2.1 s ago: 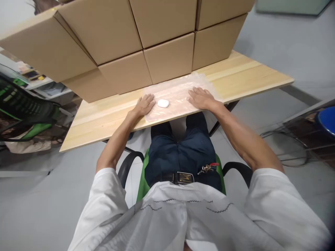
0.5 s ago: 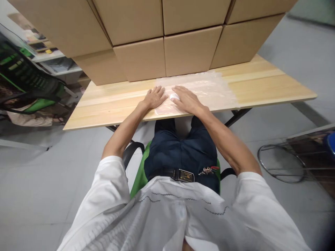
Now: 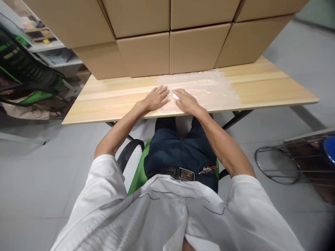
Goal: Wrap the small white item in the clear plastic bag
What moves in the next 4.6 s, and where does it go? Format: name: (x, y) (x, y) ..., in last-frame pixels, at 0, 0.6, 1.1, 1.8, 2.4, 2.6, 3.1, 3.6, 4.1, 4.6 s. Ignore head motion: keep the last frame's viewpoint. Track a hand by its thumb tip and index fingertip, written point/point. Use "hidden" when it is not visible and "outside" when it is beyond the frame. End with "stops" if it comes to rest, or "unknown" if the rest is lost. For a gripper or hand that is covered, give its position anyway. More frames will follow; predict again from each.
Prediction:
left hand: (171, 99)/(170, 91) (164, 102)/(162, 89) (177, 95)/(173, 87) (177, 101)/(173, 90) stops
right hand: (175, 100)/(170, 90) (169, 106)/(169, 90) (171, 105)/(171, 87) (207, 84)/(210, 81) (195, 83)/(195, 79) (208, 80)/(210, 77) (199, 100)/(200, 92) (216, 99)/(219, 92) (218, 99)/(220, 93) (175, 97)/(172, 90)

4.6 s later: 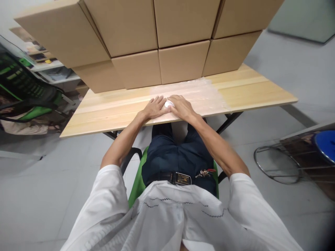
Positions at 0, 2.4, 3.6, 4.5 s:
small white oval case: (169, 104) hidden hidden (177, 110)
left hand: (169, 110)/(166, 99) (181, 101)/(181, 96) (183, 107)/(181, 108) (182, 118)/(184, 109)
right hand: (168, 106)/(165, 99) (172, 101)/(176, 103) (192, 101)/(187, 100) (194, 102)/(187, 109)

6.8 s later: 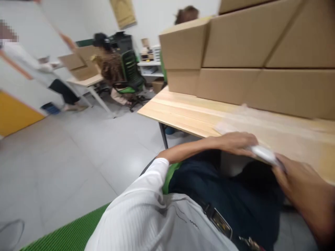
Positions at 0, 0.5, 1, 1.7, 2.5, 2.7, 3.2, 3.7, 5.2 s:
small white oval case: (263, 153) (263, 151) (263, 143) (263, 134) (259, 134) (261, 137) (259, 136) (247, 135) (256, 136)
clear plastic bag: (270, 138) (258, 134) (263, 131) (264, 126) (262, 125) stops
left hand: (250, 153)/(251, 151) (251, 151)/(250, 152) (248, 134)/(240, 141) (236, 123)/(226, 122) (245, 123)/(244, 115) (261, 142)/(262, 128) (245, 139)/(247, 126) (245, 138)/(248, 127) (242, 137)/(243, 125)

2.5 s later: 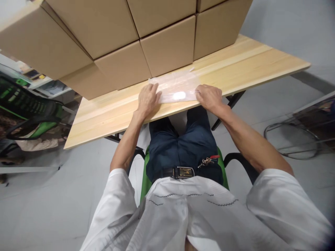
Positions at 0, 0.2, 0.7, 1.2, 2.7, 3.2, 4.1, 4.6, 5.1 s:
small white oval case: (180, 96) (181, 96) (180, 97) (174, 101) (179, 98) (185, 97) (186, 104) (182, 98) (181, 97)
clear plastic bag: (176, 89) (176, 88) (177, 89) (176, 88) (176, 89) (178, 89) (174, 95) stops
left hand: (165, 94)/(163, 88) (182, 101)/(178, 90) (174, 104)/(172, 94) (174, 104)/(172, 94) (172, 105)/(169, 95) (175, 104)/(172, 94) (175, 106)/(175, 109) (171, 100)/(165, 105) (158, 103)/(154, 105)
right hand: (195, 93)/(194, 94) (195, 92)/(195, 94) (210, 88)/(206, 84) (174, 104)/(167, 98) (181, 102)/(173, 98) (185, 102)/(179, 94) (189, 108)/(182, 103) (188, 98)/(189, 101) (193, 95)/(186, 93)

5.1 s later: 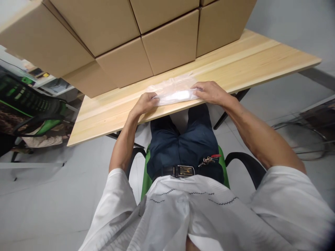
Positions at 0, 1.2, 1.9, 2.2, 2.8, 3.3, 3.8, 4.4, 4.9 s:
left hand: (158, 101)/(154, 103) (150, 102)/(151, 103) (179, 100)/(179, 91) (180, 102)/(183, 96) (183, 101)/(183, 99) (182, 102)/(183, 98) (181, 102)/(183, 98) (180, 101)/(181, 97) (176, 92)/(174, 91)
right hand: (194, 93)/(187, 91) (192, 92)/(191, 92) (191, 93)/(191, 93) (191, 90)/(190, 90) (194, 85)/(194, 86) (187, 94)/(182, 93) (189, 98)/(182, 89) (186, 100)/(180, 95) (182, 90)/(181, 90)

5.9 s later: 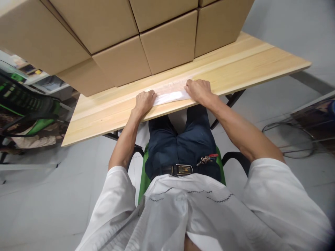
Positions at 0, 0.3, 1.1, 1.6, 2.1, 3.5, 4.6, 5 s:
small white oval case: (176, 95) (175, 95) (176, 95) (181, 96) (181, 96) (172, 99) (167, 94) (168, 94)
left hand: (154, 94)/(154, 96) (151, 95)/(152, 97) (166, 96)/(165, 90) (177, 101)/(181, 96) (178, 100)/(180, 97) (167, 104)/(171, 99) (167, 90)/(166, 94) (158, 90)/(155, 93)
right hand: (181, 85)/(184, 85) (180, 86)/(185, 84) (181, 85)/(184, 85) (189, 87)/(189, 89) (187, 98)/(182, 91) (178, 100)/(178, 102) (173, 101)/(164, 94) (174, 99)/(164, 92)

